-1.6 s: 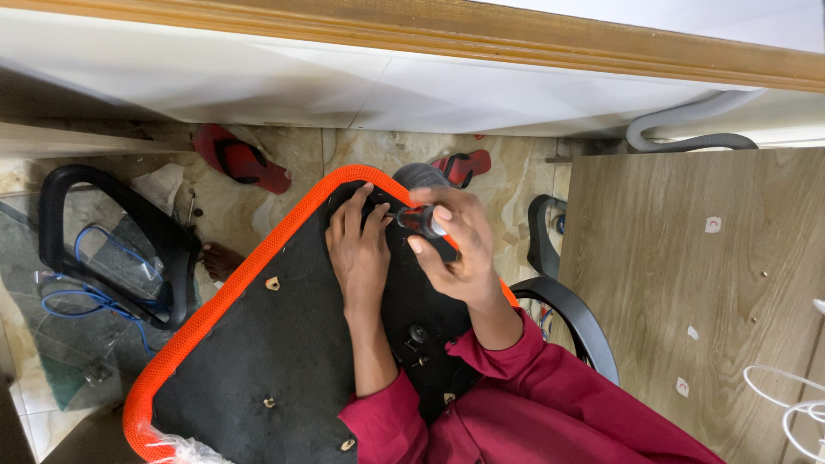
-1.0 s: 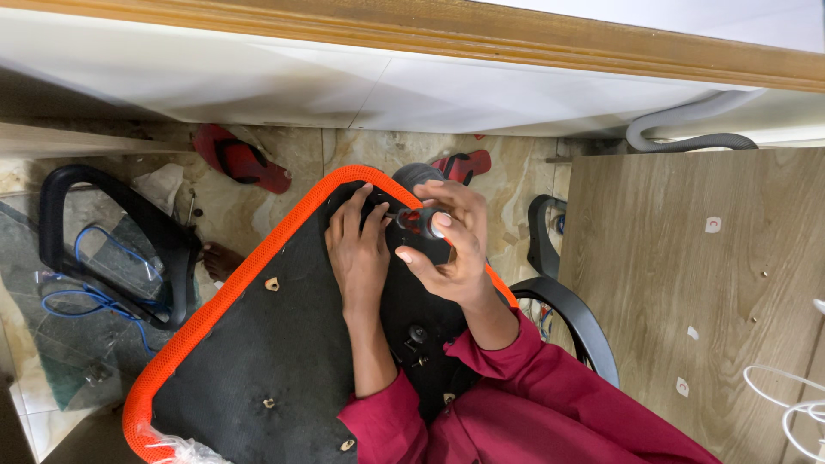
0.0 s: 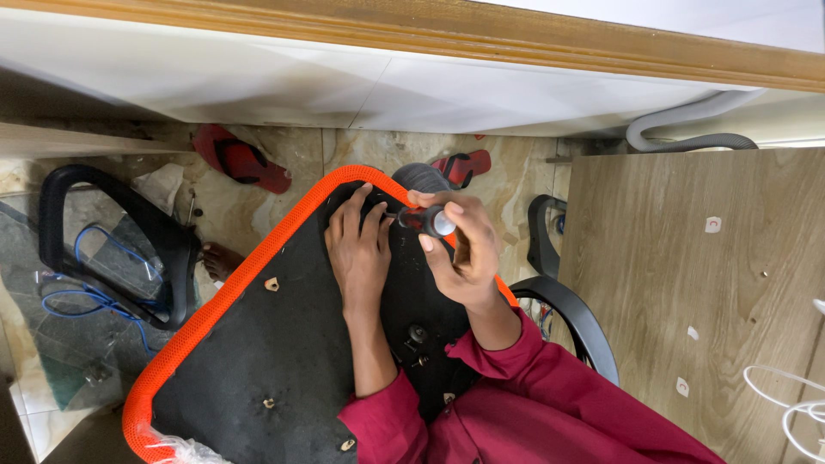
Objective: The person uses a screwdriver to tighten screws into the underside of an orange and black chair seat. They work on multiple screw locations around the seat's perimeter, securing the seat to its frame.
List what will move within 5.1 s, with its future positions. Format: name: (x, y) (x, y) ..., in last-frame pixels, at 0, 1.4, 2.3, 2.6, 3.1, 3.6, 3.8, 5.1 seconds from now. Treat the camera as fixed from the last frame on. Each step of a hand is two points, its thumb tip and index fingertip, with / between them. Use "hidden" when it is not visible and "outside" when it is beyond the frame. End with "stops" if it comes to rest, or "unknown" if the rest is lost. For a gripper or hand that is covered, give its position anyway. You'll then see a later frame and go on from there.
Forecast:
red and black screwdriver: (420, 219) (412, 228) (420, 213) (423, 217) (419, 212) (417, 226) (414, 218) (479, 271)
orange and black chair seat: (316, 335) (316, 335) (316, 337) (316, 335) (316, 336) (316, 337) (315, 336) (333, 359)
left hand: (389, 219)/(382, 206) (386, 221)/(383, 205) (390, 218)/(382, 206) (391, 219)/(383, 206) (390, 219)/(380, 203) (387, 220)/(379, 206) (387, 220)/(379, 207) (414, 249)/(409, 236)
right hand: (417, 234)/(446, 207) (408, 238)/(428, 220) (419, 227)/(447, 204) (415, 226)/(446, 207) (421, 228)/(443, 207) (409, 234)/(439, 211) (416, 233)/(439, 210) (474, 293)/(531, 286)

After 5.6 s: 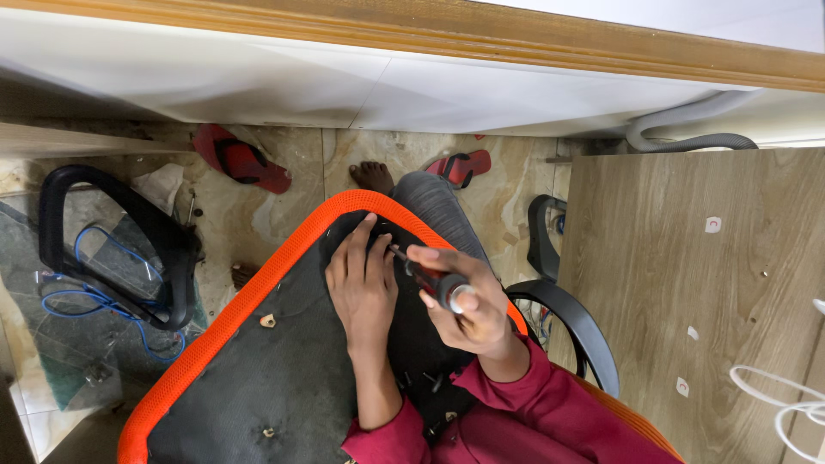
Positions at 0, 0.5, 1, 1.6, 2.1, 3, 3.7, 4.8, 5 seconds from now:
red and black screwdriver: (431, 280) (415, 279) (386, 256) (343, 276) (403, 247) (391, 246) (383, 230) (375, 244) (363, 251)
left hand: (388, 251)/(384, 236) (381, 252)/(378, 236) (372, 242)/(366, 223) (356, 250)/(348, 229) (374, 234)/(368, 219) (362, 242)/(355, 226) (364, 238)/(356, 227) (369, 245)/(360, 227) (367, 245)/(355, 227)
right hand: (424, 287)/(464, 288) (410, 295)/(430, 288) (391, 274)/(388, 256) (351, 297)/(342, 289) (399, 259)/(416, 248) (385, 263)/(408, 244) (380, 247)/(389, 213) (361, 272)/(369, 242) (359, 276)/(355, 253)

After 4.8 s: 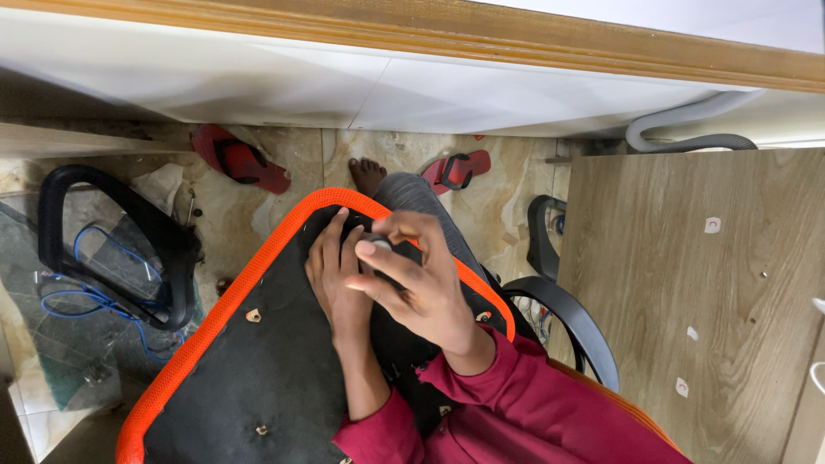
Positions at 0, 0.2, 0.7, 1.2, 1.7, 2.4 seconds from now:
right hand: (359, 273)/(367, 243) (358, 277)/(353, 254) (354, 274)/(356, 252) (361, 261)/(369, 231) (357, 267)/(358, 243) (351, 273)/(354, 252)

